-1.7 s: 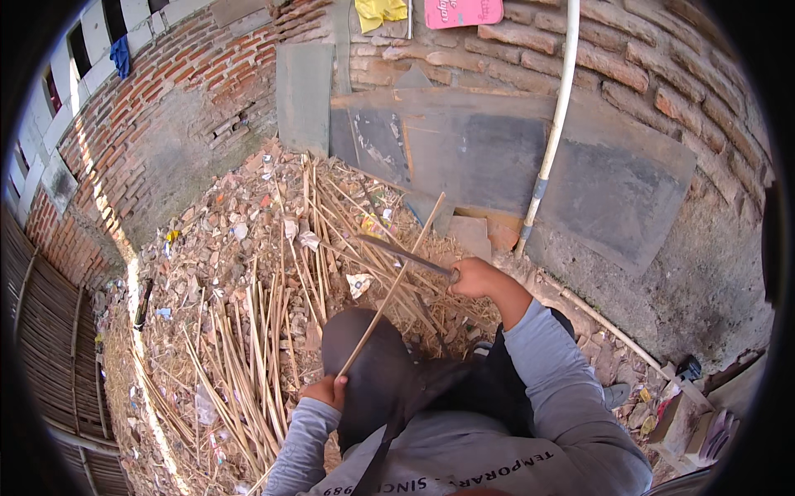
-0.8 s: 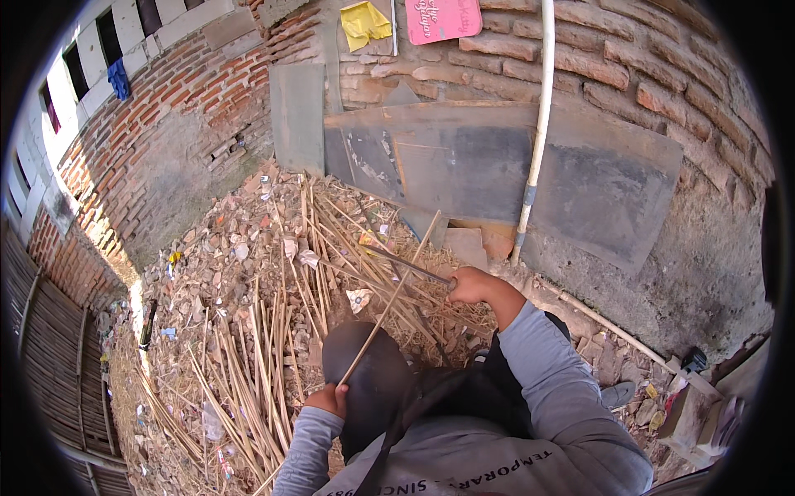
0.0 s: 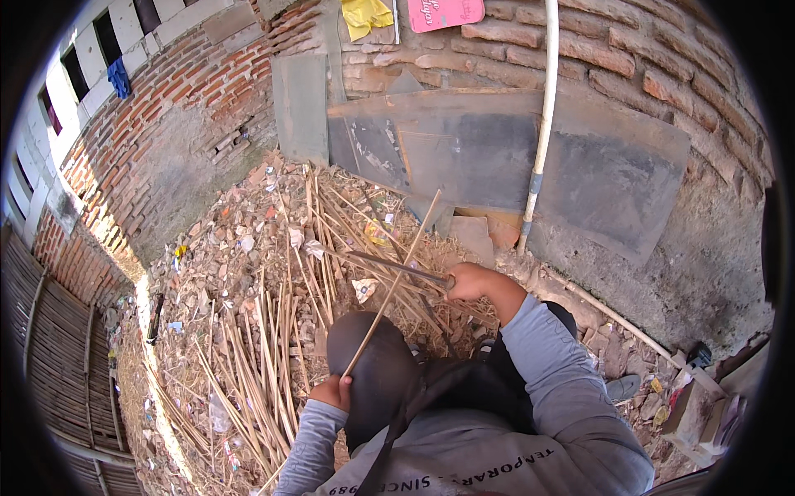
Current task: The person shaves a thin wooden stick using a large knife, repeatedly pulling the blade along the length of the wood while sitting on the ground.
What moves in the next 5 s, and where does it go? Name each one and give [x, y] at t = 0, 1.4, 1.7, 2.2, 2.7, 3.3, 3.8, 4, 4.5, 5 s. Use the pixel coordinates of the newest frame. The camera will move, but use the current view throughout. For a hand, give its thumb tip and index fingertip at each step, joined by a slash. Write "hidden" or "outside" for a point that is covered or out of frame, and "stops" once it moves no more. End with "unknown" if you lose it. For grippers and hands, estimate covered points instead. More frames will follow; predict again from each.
large knife: [401, 268] [391, 266] [377, 312] [386, 288] [377, 290] [379, 284] [388, 263] [378, 296] [379, 285] [379, 285]
right hand: [449, 301]/[448, 287] [445, 299]/[443, 289] [439, 319]/[434, 312] [445, 302]/[441, 295] [430, 304]/[430, 292] [435, 300]/[432, 289] [438, 290]/[439, 281] [434, 303]/[432, 295] stops

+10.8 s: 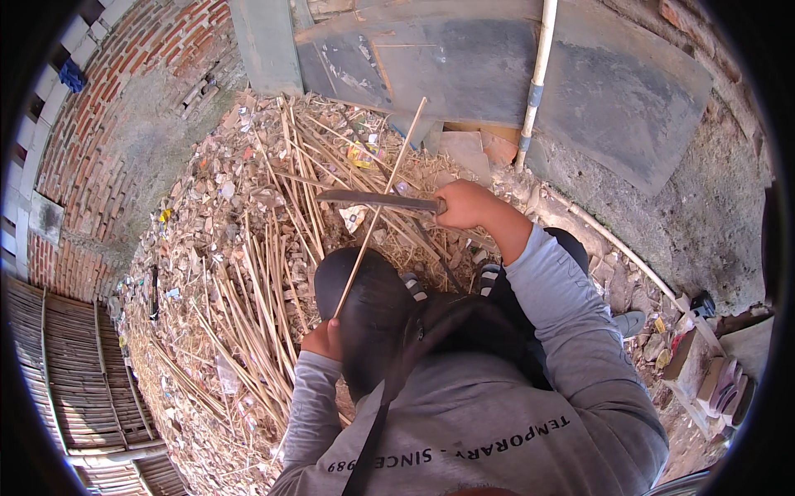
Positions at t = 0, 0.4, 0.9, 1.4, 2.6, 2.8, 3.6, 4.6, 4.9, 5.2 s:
large knife: [380, 200] [369, 231] [371, 210] [371, 215] [367, 214] [367, 213] [368, 215] [383, 198] [375, 216] [382, 199]
right hand: [443, 220]/[440, 210] [438, 233]/[432, 224] [431, 229]/[431, 215] [431, 228]/[435, 217] [431, 228]/[431, 220] [432, 228]/[432, 220] [435, 223]/[431, 213] [439, 224]/[438, 206] [439, 234]/[435, 215] [440, 226]/[437, 209]

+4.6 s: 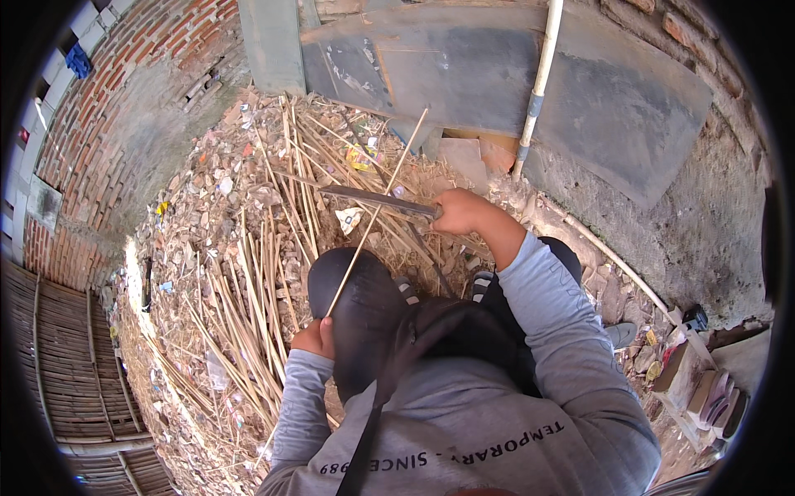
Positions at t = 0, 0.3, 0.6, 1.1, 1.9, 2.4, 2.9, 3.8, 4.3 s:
large knife: [380, 200] [372, 218] [379, 201] [372, 209] [375, 208] [375, 209] [374, 209] [370, 208] [377, 201]
right hand: [435, 228]/[435, 211] [434, 238]/[431, 220] [436, 230]/[433, 213] [433, 231]/[432, 216] [430, 235]/[430, 219] [432, 235]/[433, 221] [429, 236]/[432, 224] [425, 237]/[424, 223] [433, 229]/[433, 217]

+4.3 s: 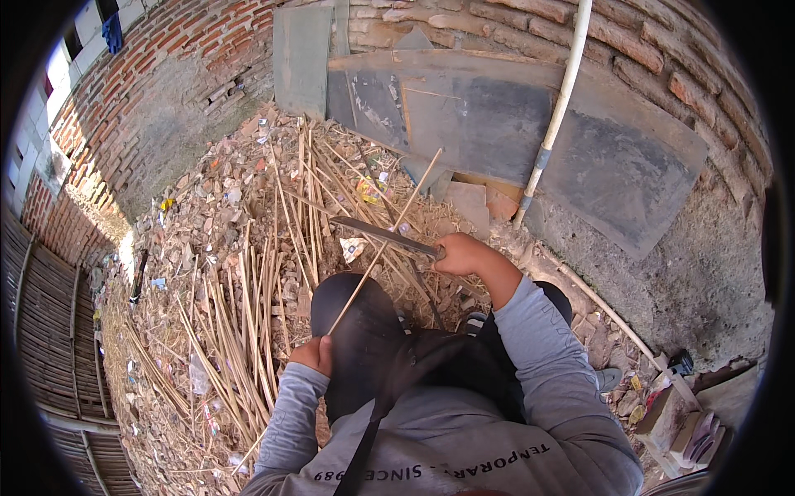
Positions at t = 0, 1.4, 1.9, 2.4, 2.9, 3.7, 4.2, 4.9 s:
large knife: [386, 234] [388, 240] [387, 238] [383, 236] [379, 236] [371, 256] [378, 248] [381, 240]

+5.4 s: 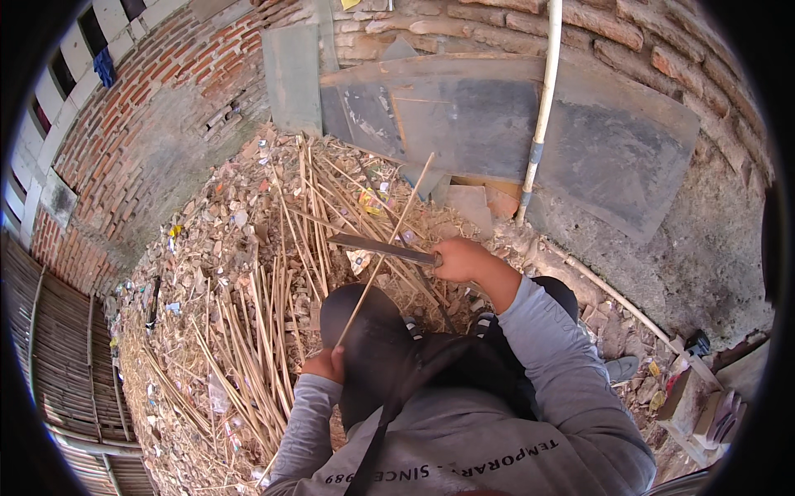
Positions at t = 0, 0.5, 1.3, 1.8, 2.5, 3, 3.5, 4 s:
large knife: [385, 248] [376, 263] [391, 234] [390, 239] [390, 239] [381, 259] [379, 258] [384, 248]

